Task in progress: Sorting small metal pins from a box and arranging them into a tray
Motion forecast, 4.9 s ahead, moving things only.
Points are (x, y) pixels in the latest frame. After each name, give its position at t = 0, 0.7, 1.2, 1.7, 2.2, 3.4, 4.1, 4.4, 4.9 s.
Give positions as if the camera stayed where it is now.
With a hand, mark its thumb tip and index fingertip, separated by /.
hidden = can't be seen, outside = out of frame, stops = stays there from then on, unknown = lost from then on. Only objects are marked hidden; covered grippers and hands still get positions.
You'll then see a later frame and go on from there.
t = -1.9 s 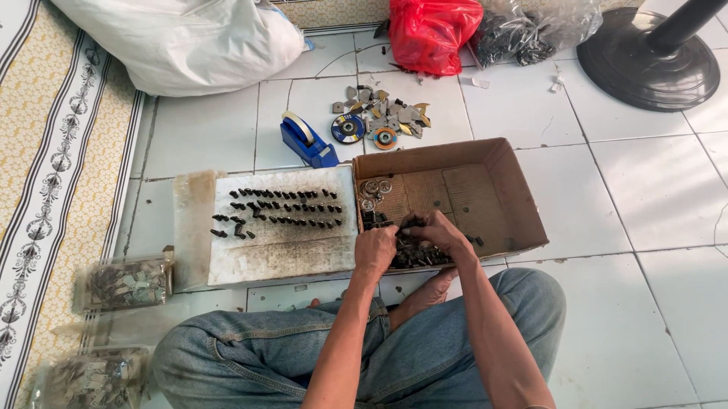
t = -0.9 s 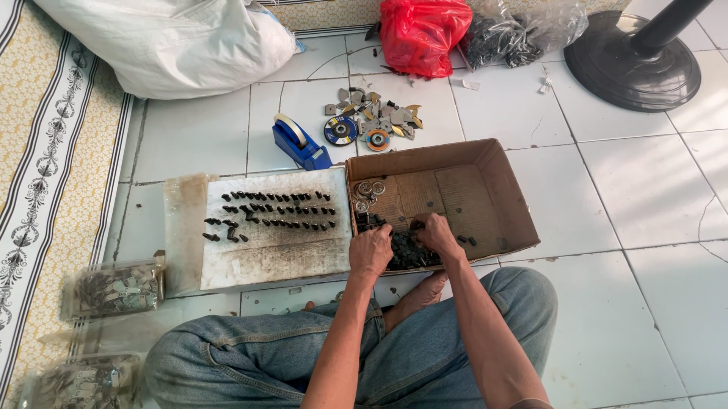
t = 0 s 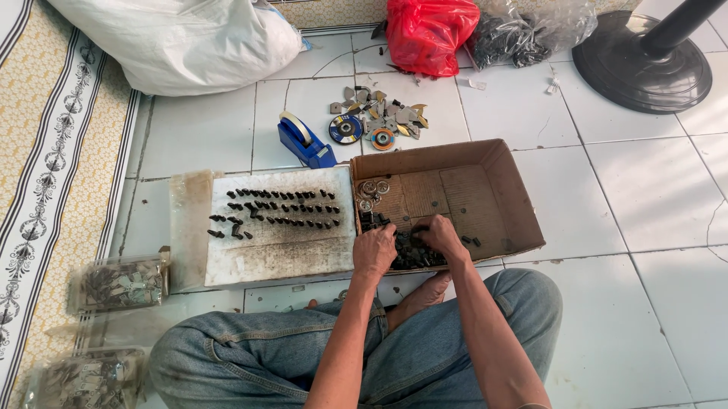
small black metal pin: hidden hidden (392, 215) (386, 216) (386, 224) (272, 237) (270, 236) stops
left hand: (391, 235)/(393, 226) (393, 229)/(391, 218) (382, 220)/(382, 212) (379, 221)/(379, 214) (385, 230)/(386, 222) (301, 246)/(288, 234) (276, 260)/(276, 244) (306, 249)/(301, 235) (403, 230)/(403, 216)
right hand: (416, 235)/(413, 231) (410, 217)/(409, 207) (401, 212)/(402, 205) (393, 218)/(394, 213) (398, 231)/(392, 226) (278, 245)/(271, 230) (269, 236)/(261, 224) (299, 229)/(292, 217) (436, 230)/(426, 224)

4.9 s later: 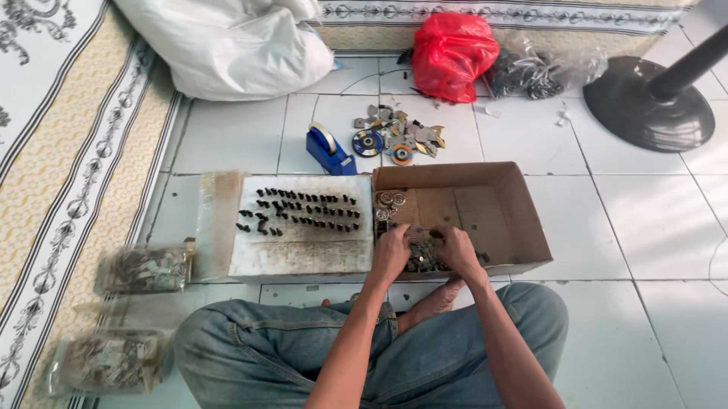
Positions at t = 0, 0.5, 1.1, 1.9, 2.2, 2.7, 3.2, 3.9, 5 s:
left hand: (406, 236)/(407, 223) (400, 240)/(401, 235) (403, 241)/(403, 235) (400, 247)/(402, 239) (408, 241)/(404, 242) (403, 242)/(400, 234) (406, 232)/(397, 224) (397, 224)/(397, 221) (392, 226)/(390, 223)
right hand: (438, 237)/(429, 231) (441, 243)/(442, 240) (435, 247)/(428, 239) (424, 252)/(416, 245) (412, 229)/(406, 229) (384, 220)/(384, 220) (415, 234)/(408, 226) (420, 228)/(419, 223) (412, 230)/(412, 222)

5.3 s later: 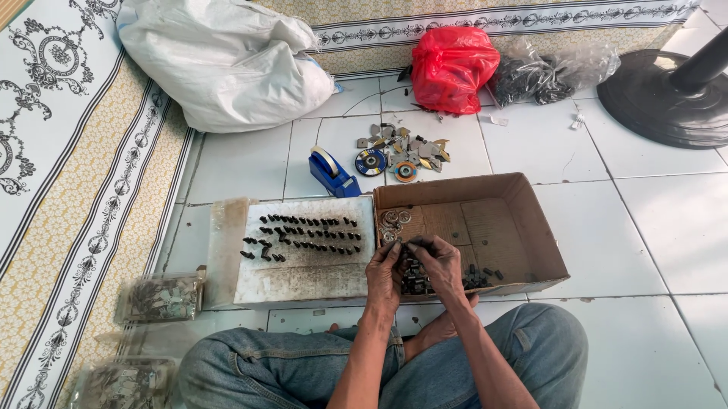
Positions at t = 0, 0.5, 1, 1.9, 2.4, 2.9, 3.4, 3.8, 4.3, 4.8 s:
small black metal pin: (404, 244) (404, 244) (392, 253) (298, 265) (295, 265) (290, 262) stops
left hand: (397, 247)/(396, 245) (399, 246)/(399, 243) (387, 257)/(387, 251) (292, 273)/(288, 264) (289, 274)/(287, 263) (342, 273)/(343, 260) (405, 258)/(408, 246) (402, 261)/(403, 245) (416, 260)/(413, 246) (412, 261)/(412, 251)
right hand: (415, 246)/(413, 241) (413, 247)/(409, 247) (396, 262)/(399, 251) (298, 268)/(295, 259) (296, 267)/(293, 255) (343, 267)/(336, 252) (437, 264)/(431, 262) (417, 251)/(422, 252) (422, 259)/(422, 251) (448, 263)/(448, 253)

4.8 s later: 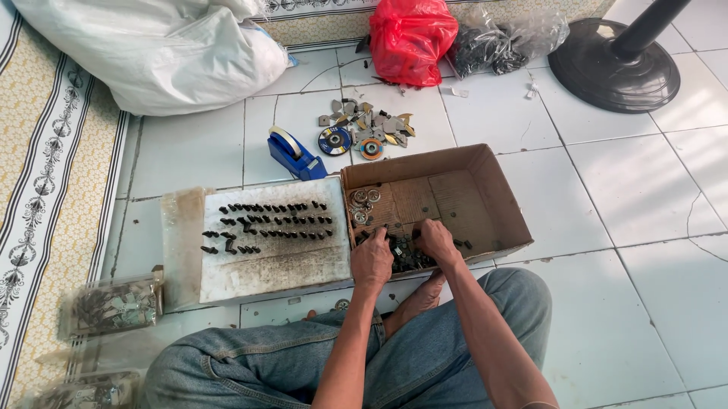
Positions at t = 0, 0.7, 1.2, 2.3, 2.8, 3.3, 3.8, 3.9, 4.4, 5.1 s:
small black metal pin: hidden hidden hidden (390, 226) (385, 223) (390, 221) (378, 223) (379, 224) (380, 229) (340, 258)
left hand: (384, 239)/(383, 229) (388, 244)/(386, 233) (389, 244)/(388, 232) (378, 234)/(378, 226) (378, 232)/(381, 224) (368, 226)/(366, 221) (370, 228)/(369, 224) (372, 228)/(371, 224) (376, 230)/(374, 227) (338, 264)/(338, 257)
right hand: (419, 239)/(419, 228) (398, 243)/(398, 239) (405, 247)/(398, 244) (398, 226)/(398, 220) (391, 226)/(391, 220) (396, 222)/(395, 218) (389, 224)/(388, 222) (390, 223)/(389, 221) (387, 234)/(385, 230) (343, 265)/(341, 254)

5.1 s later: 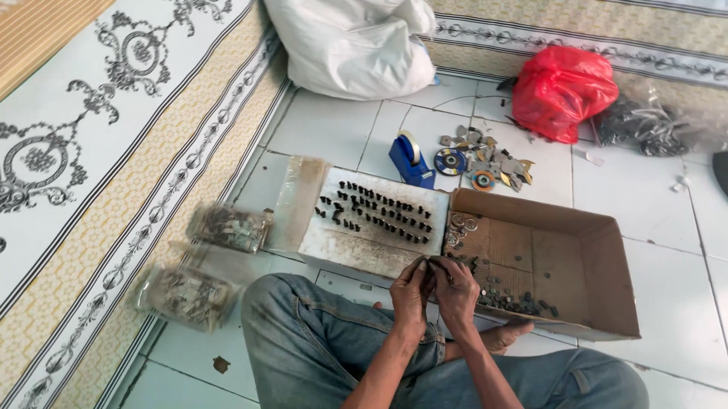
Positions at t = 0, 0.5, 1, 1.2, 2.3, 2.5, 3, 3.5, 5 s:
small black metal pin: (428, 260) (367, 229) (362, 227) (361, 229) (368, 229) stops
left hand: (424, 265)/(425, 260) (372, 254)/(362, 234) (368, 253)/(359, 233) (367, 254)/(357, 233) (461, 256)/(463, 248) (460, 258)/(462, 248) (473, 266)/(474, 252) (464, 268)/(467, 255) (474, 253)/(475, 247)
right hand: (435, 266)/(437, 256) (371, 228)/(368, 217) (367, 228)/(362, 216) (367, 232)/(362, 219) (461, 248)/(453, 241) (466, 252)/(468, 257) (483, 261)/(483, 256) (491, 275)/(500, 274) (493, 253)/(495, 247)

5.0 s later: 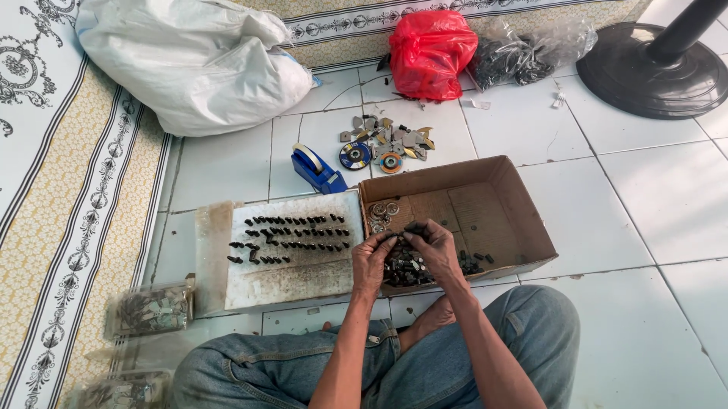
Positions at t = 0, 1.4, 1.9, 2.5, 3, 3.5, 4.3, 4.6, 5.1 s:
small black metal pin: (400, 234) (375, 256) (315, 255) (314, 253) (304, 253) stops
left hand: (394, 240)/(393, 233) (368, 265)/(373, 251) (314, 276)/(302, 261) (323, 276)/(304, 261) (344, 267)/(332, 249) (408, 251)/(405, 241) (401, 256)/(401, 242) stops
right hand: (407, 235)/(407, 228) (381, 262)/(375, 250) (310, 261)/(303, 253) (311, 261)/(303, 246) (353, 250)/(347, 240) (421, 255)/(419, 251) (418, 259)/(411, 256) (410, 257)/(408, 250) (406, 246)/(406, 241)

